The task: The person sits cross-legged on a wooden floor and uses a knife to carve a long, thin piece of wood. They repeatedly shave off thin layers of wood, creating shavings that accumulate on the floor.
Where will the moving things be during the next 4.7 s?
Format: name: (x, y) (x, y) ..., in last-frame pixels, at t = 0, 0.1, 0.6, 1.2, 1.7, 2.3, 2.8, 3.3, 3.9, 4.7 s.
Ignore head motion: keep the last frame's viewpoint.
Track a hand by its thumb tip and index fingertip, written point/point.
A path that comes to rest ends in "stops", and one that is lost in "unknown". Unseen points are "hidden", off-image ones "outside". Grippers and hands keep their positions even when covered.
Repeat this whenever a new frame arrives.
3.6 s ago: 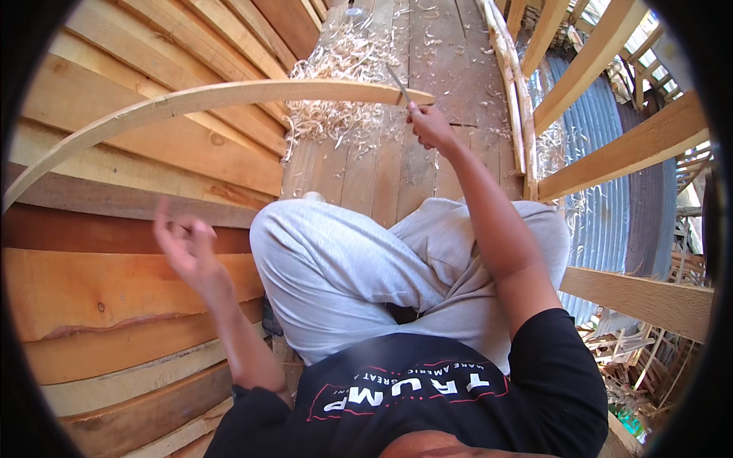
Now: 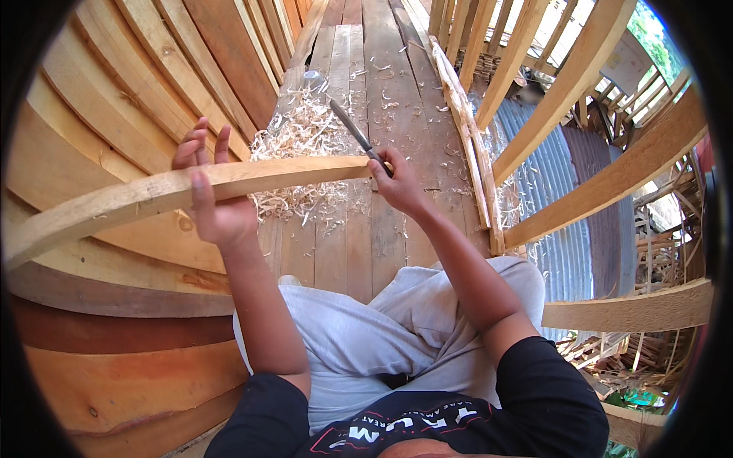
long thin wooden stick: (223, 180) (225, 183) (255, 197) (265, 194) (287, 166) (301, 186) (299, 189) (291, 188) (268, 191) (275, 191)
knife with dark handle: (360, 137) (355, 150) (367, 148) (378, 137) (386, 153) (346, 161) (332, 170) (402, 162) (390, 160) (366, 163)
left hand: (187, 173)/(195, 142) (171, 175)/(187, 161) (178, 181)/(194, 210) (191, 207)/(207, 230) (259, 144)/(256, 166) (266, 179)/(264, 206) (259, 184)/(258, 209) (240, 181)/(242, 209) (218, 185)/(220, 208) (229, 182)/(230, 207)
right hand: (373, 162)/(375, 165) (370, 166)/(374, 166) (374, 173)/(377, 170) (385, 157)/(380, 181) (391, 159)/(384, 182) (378, 159)/(375, 188) (378, 168)/(376, 192) (410, 175)/(409, 183) (394, 169)/(395, 184) (386, 167)/(385, 184)

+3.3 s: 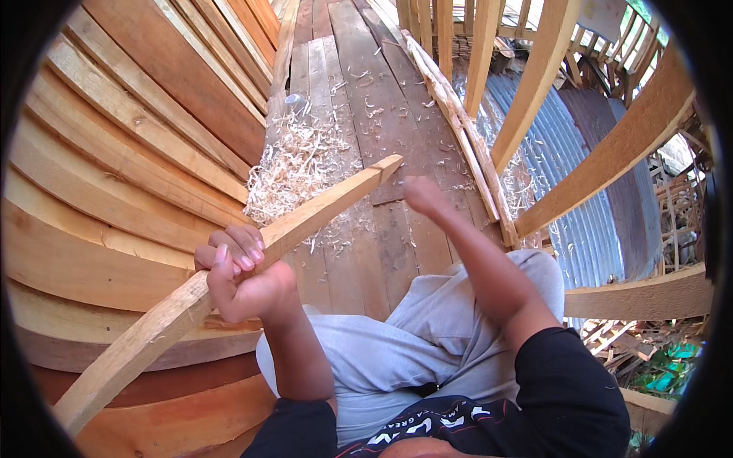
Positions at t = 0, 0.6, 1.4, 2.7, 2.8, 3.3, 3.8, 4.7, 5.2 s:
long thin wooden stick: (273, 239) (252, 247) (254, 247) (252, 242) (256, 244) (248, 238) stops
knife with dark handle: (392, 174) (379, 174) (354, 185) (406, 179) (411, 184) (378, 178) (355, 186) (340, 189) (405, 168)
left hand: (216, 252)/(225, 275) (204, 254)/(211, 273) (210, 252)/(217, 273) (208, 252)/(214, 272) (215, 256)/(220, 275) (214, 265)/(216, 280) (206, 253)/(213, 273) stops
right hand: (402, 186)/(404, 193) (384, 184)/(390, 196) (374, 185)/(379, 201) (405, 181)/(408, 197) (412, 183)/(414, 200) (388, 179)/(394, 196) (380, 184)/(383, 203) (359, 184)/(366, 204) (402, 155)/(404, 178)

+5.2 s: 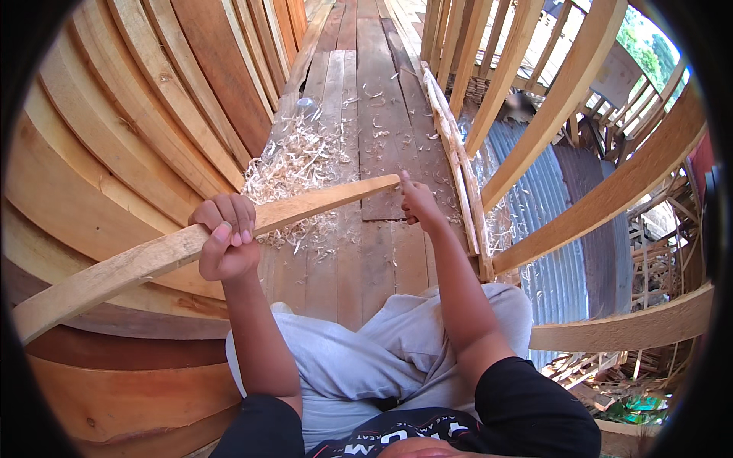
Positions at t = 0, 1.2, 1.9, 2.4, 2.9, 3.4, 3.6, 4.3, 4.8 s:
long thin wooden stick: (263, 218) (268, 215) (291, 221) (268, 227) (272, 214) (280, 216) (281, 215) (259, 226) (259, 223)
knife with dark handle: (405, 189) (335, 196) (353, 193) (365, 198) (363, 190) (374, 192) (361, 187) (351, 199) (399, 194)
left hand: (221, 226)/(217, 236) (203, 200)/(213, 230) (224, 207)/(237, 240) (202, 208)/(213, 242) (216, 199)/(222, 230) (221, 202)/(229, 232) (217, 199)/(227, 229) (187, 209)/(197, 241) (196, 203)/(201, 237)
right hand: (406, 177)/(403, 198) (364, 196)/(366, 217) (380, 194)/(379, 220) (390, 200)/(396, 227) (388, 188)/(395, 207) (397, 181)/(394, 209) (387, 190)/(387, 214) (380, 198)/(384, 219) (394, 186)/(391, 204)

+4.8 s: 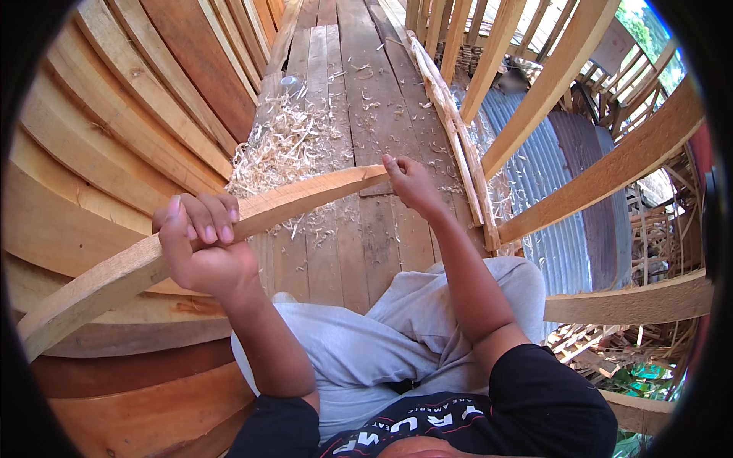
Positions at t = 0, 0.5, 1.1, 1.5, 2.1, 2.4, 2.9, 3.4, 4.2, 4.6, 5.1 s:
long thin wooden stick: (247, 215) (248, 214) (252, 212) (250, 213) (236, 210) (256, 211) (260, 217) (261, 218) (261, 219) (250, 214) (269, 203)
knife with dark handle: (396, 167) (351, 168) (408, 173) (377, 124) (366, 170) (349, 166) (335, 178) (340, 181) (356, 170) (350, 172) (366, 164)
left hand: (174, 203)/(184, 240) (168, 203)/(182, 240) (164, 204)/(181, 238) (168, 201)/(183, 240) (174, 198)/(190, 214) (170, 203)/(188, 237) (172, 203)/(190, 244) (176, 203)/(193, 242) (171, 205)/(190, 244) (160, 199)/(174, 238) (198, 189)/(203, 224)
right hand: (390, 159)/(388, 178) (368, 172)/(376, 200) (409, 152)/(411, 176) (388, 143)/(387, 157) (388, 174)/(384, 199) (374, 172)/(372, 193) (363, 178)/(366, 203) (369, 174)/(370, 197) (379, 174)/(379, 194) (374, 170)/(377, 192) (390, 163)/(392, 183)

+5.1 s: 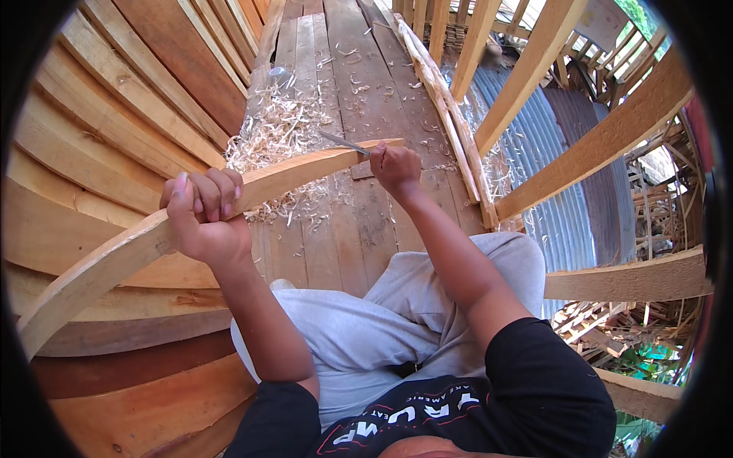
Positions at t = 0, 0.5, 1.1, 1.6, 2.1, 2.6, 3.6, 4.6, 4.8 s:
long thin wooden stick: (250, 189) (227, 205) (236, 196) (251, 196) (246, 202) (256, 190) (227, 205) (230, 204) (239, 211)
knife with dark handle: (355, 147) (357, 136) (342, 151) (341, 153) (337, 162) (394, 150) (343, 157) (374, 165) (366, 159)
left hand: (181, 181)/(189, 215) (147, 200)/(164, 233) (164, 189)/(179, 217) (172, 195)/(188, 227) (176, 196)/(192, 227) (180, 191)/(194, 227) (150, 200)/(166, 236) (159, 192)/(175, 227) (173, 205)/(190, 231)
right hand: (378, 143)/(383, 163) (371, 146)/(376, 169) (367, 154)/(367, 177) (358, 157)/(362, 183) (366, 157)/(374, 178) (394, 153)/(399, 166) (371, 149)/(378, 164) (379, 185)/(394, 197) (378, 181)/(389, 188)

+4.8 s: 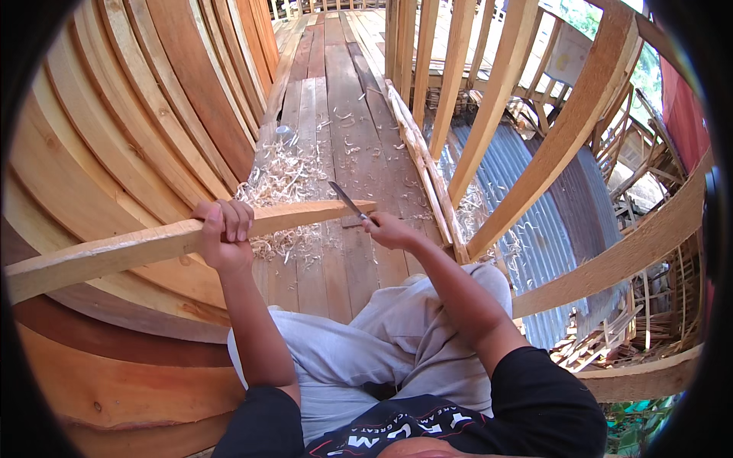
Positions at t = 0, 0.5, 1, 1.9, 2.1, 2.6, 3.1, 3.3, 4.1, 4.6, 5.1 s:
long thin wooden stick: (259, 221) (264, 95) (276, 68) (328, 33) (316, 37) (325, 29) (325, 34) (331, 33) (364, 38) (379, 35) (370, 43)
knife with dark handle: (354, 207) (365, 192) (340, 158) (406, 179) (373, 141) (374, 165) (382, 181) (372, 167) (365, 162) (382, 172) (382, 174)
left hand: (214, 208)/(221, 230) (296, 84)/(289, 102) (312, 58)/(303, 79) (358, 38)/(348, 54) (343, 39)/(340, 57) (359, 31)/(357, 49) (354, 35)/(351, 49) (362, 37)/(354, 52) (402, 42)/(394, 60) (403, 42)/(397, 60) (397, 47)/(390, 67)
right hand: (363, 225)/(373, 232) (368, 193)/(361, 219) (362, 176)/(355, 193) (405, 183)/(405, 193) (387, 159)/(374, 178) (390, 167)/(377, 186) (388, 172)/(382, 196) (384, 175)/(375, 199) (388, 173)/(379, 186) (394, 176)/(384, 194) (395, 179)/(385, 193)

